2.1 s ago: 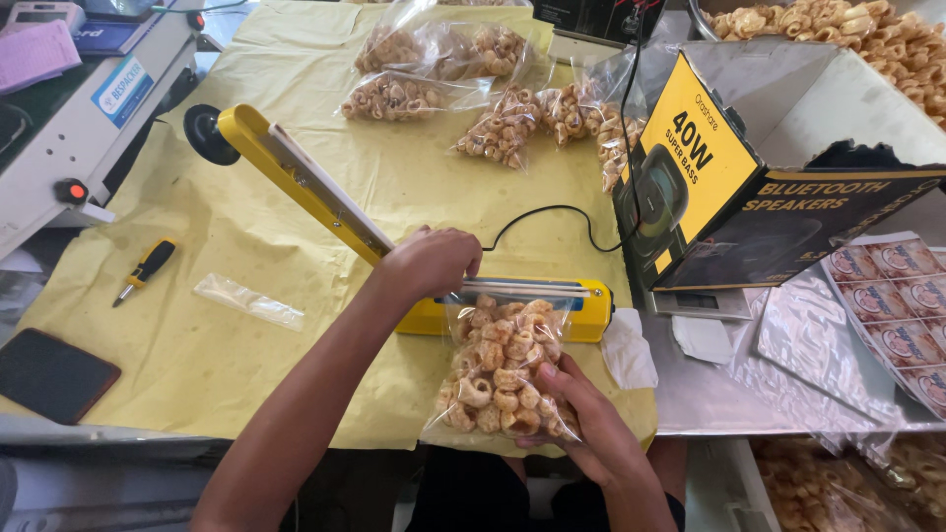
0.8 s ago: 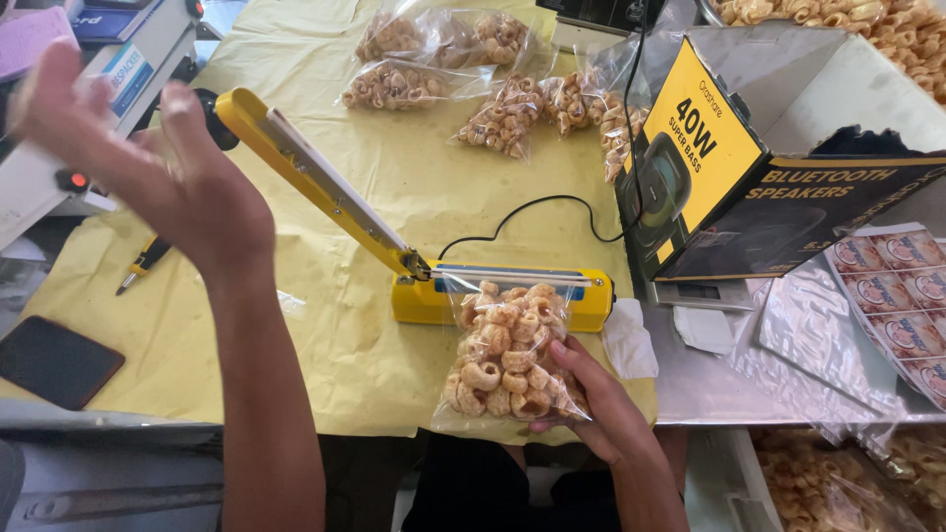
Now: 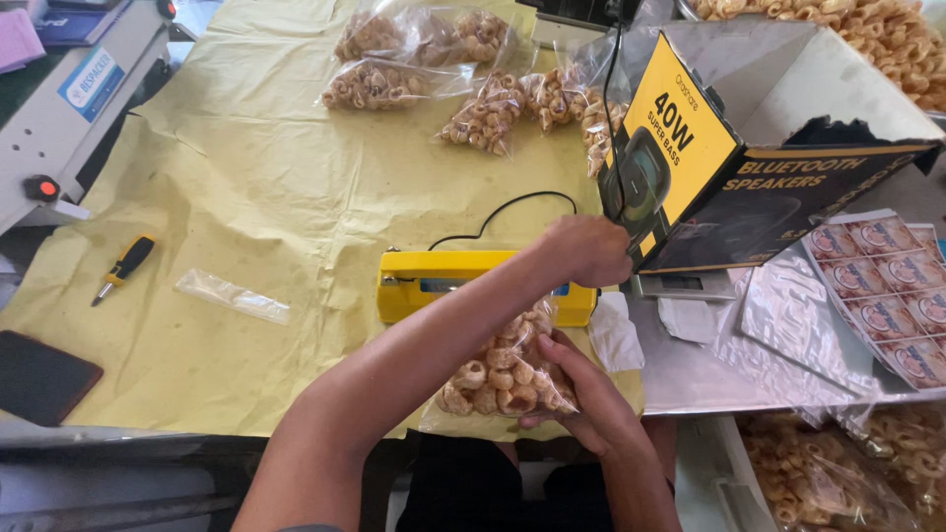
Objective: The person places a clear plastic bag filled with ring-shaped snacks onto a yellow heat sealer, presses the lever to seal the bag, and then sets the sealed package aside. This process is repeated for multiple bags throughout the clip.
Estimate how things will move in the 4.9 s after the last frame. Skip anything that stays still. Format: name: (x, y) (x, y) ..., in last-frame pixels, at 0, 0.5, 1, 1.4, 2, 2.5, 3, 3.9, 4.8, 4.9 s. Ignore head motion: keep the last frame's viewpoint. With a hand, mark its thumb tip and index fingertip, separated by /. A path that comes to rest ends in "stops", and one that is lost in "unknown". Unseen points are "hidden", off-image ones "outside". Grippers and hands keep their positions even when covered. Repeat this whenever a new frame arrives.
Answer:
yellow heat sealer lever arm: (495, 263) (490, 263) (490, 262) (491, 263) (491, 263) (490, 262) (490, 263) (327, 168) (289, 183) (289, 183)
clear bag of ring snacks: (506, 362) (509, 363) (508, 362) (509, 364) (510, 364) (509, 364) (508, 363) (497, 345) stops
left hand: (617, 261)/(602, 263) (613, 265)/(602, 264) (613, 265)/(600, 263) (610, 264)/(600, 264) (610, 267)/(600, 264) (610, 267)/(600, 264) (608, 268)/(600, 265) (244, 53)/(281, 38) (538, 249)/(551, 251) (558, 252)/(567, 255)

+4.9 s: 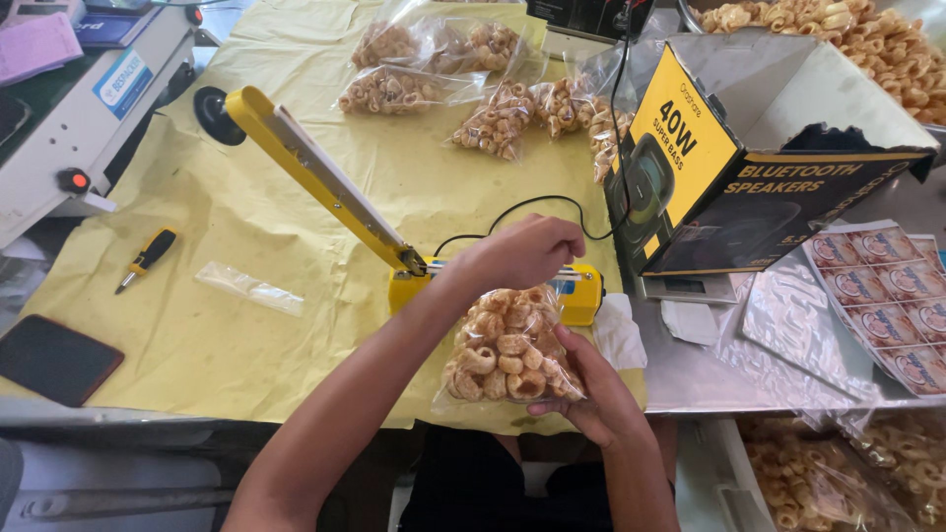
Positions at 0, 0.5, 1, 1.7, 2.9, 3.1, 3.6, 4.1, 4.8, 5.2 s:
left hand: (570, 248)/(578, 253) (583, 248)/(593, 252) (561, 262)/(572, 268) (509, 261)/(525, 262) (454, 258)/(462, 257) (455, 260)/(462, 258) (542, 261)/(529, 275) (510, 258)/(519, 257) (441, 255)/(444, 255) (442, 256)/(439, 263)

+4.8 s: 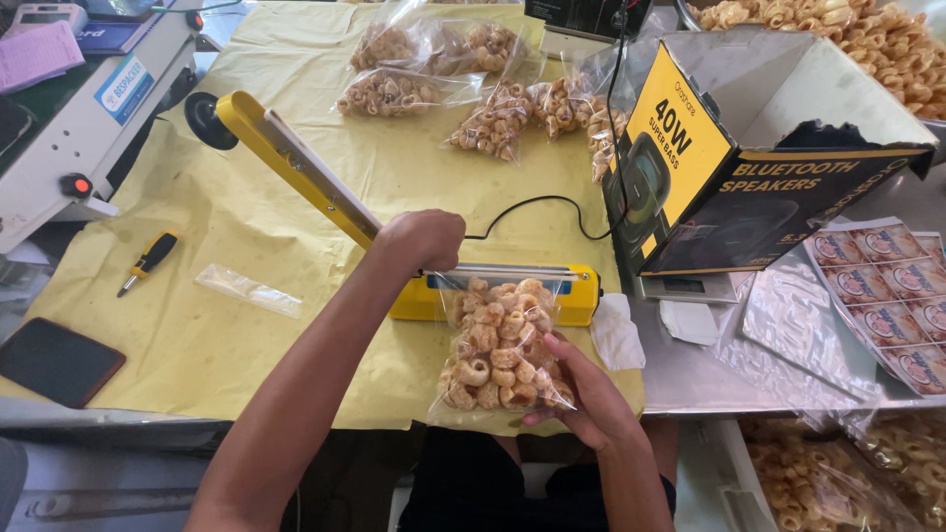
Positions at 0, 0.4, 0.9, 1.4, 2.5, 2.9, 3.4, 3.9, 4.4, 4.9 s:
clear bag of ring snacks: (500, 344) (501, 346) (502, 349) (516, 342) (511, 334) (513, 328) (572, 382) (942, 529) hidden hidden
left hand: (435, 256)/(438, 256) (435, 257)/(433, 264) (455, 257)/(456, 259) (476, 267)/(463, 261) (449, 306)/(443, 290) (506, 375)/(470, 314) (556, 408)/(549, 368) (449, 355)/(448, 348) (461, 353)/(458, 351) (500, 117)/(498, 119)
right hand: (552, 339)/(523, 331) (551, 342)/(521, 335) (550, 348)/(519, 336) (552, 384)/(541, 325) (595, 319)/(597, 318) (578, 323)/(593, 297) (577, 432)/(603, 363) outside (701, 436)/(717, 428) (650, 360)/(659, 353)

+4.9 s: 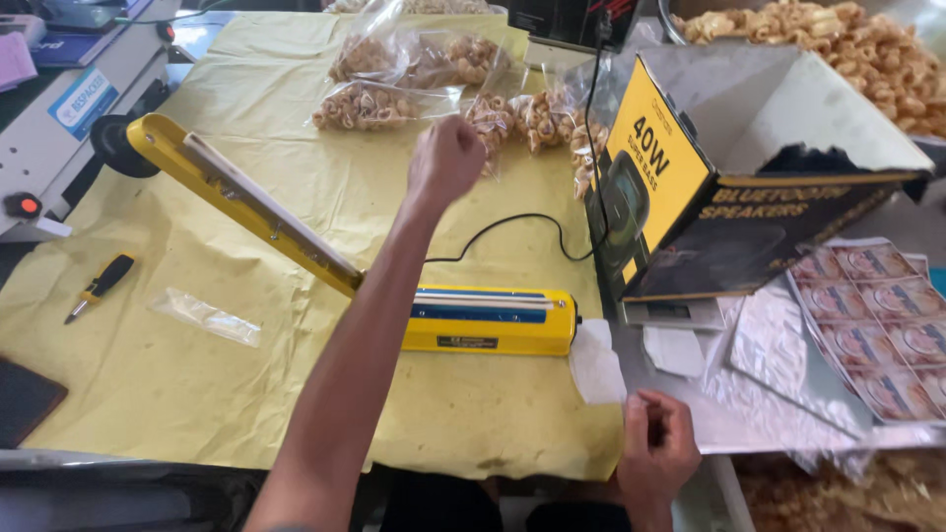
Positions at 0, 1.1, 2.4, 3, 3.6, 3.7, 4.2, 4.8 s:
clear bag of ring snacks: (370, 108) (489, 142) (457, 339) (459, 363) (458, 361) (462, 371) (471, 377) (463, 389)
left hand: (473, 141)/(472, 143) outside (420, 358)/(407, 326) (402, 349)/(402, 340) (362, 336)/(378, 335) (368, 338)/(381, 333) (382, 342)/(395, 339) (387, 345)/(395, 338)
right hand: (634, 400)/(643, 392) (642, 387)/(643, 371) (451, 380)/(479, 319) (464, 415)/(508, 359) (526, 356)/(528, 355) (533, 359)/(530, 352) (567, 339)/(567, 333) (589, 348)/(602, 320)

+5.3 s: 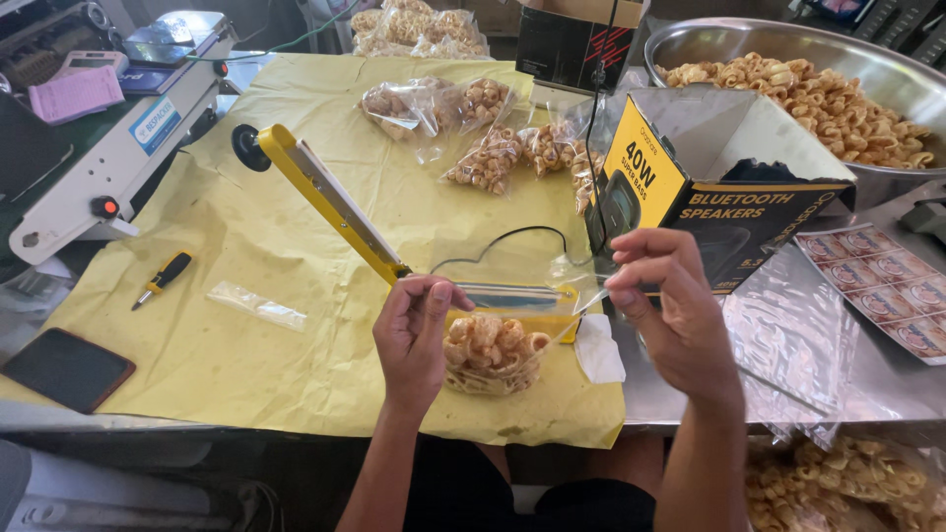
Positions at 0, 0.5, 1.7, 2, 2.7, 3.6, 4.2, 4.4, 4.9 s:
clear bag of ring snacks: (492, 347) (492, 340) (478, 352) (479, 357) (492, 353) (494, 362) (517, 359) (504, 355) (500, 358)
left hand: (443, 288)/(448, 287) (442, 290)/(449, 290) (424, 296)/(434, 295) (418, 299)/(426, 295) (444, 324)/(450, 314) (465, 322)/(472, 316) (463, 302)/(474, 298) (464, 294)/(475, 290) (459, 281)/(471, 276)
right hand: (611, 290)/(619, 280) (566, 324)/(574, 291) (627, 280)/(625, 244) (544, 332)/(547, 323) (565, 332)/(561, 326) (554, 338)/(551, 336) (585, 311)/(579, 303) (608, 296)/(597, 292) (594, 291)/(588, 287)

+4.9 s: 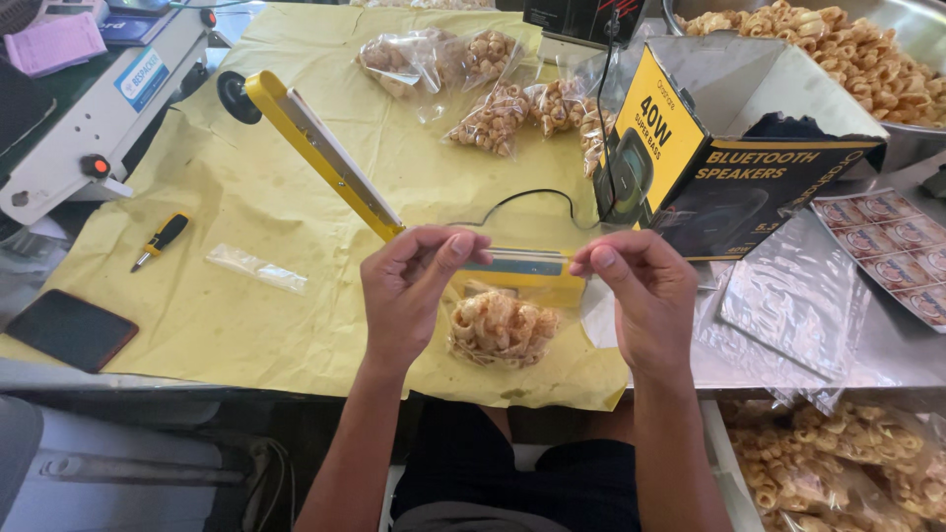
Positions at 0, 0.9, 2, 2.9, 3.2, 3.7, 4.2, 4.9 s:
left hand: (461, 240)/(474, 235) (477, 296)/(483, 291) (483, 294)/(490, 290) (446, 280)/(453, 276) (456, 283)/(456, 270) (456, 280)/(447, 259) (440, 289)/(435, 268) (467, 309)/(462, 282)
right hand: (602, 252)/(596, 249) (578, 276)/(578, 261) (537, 304)/(539, 295) (561, 300)/(566, 284) (568, 292)/(574, 281) (558, 292)/(575, 271) (583, 297)/(590, 287) (563, 310)/(571, 284)

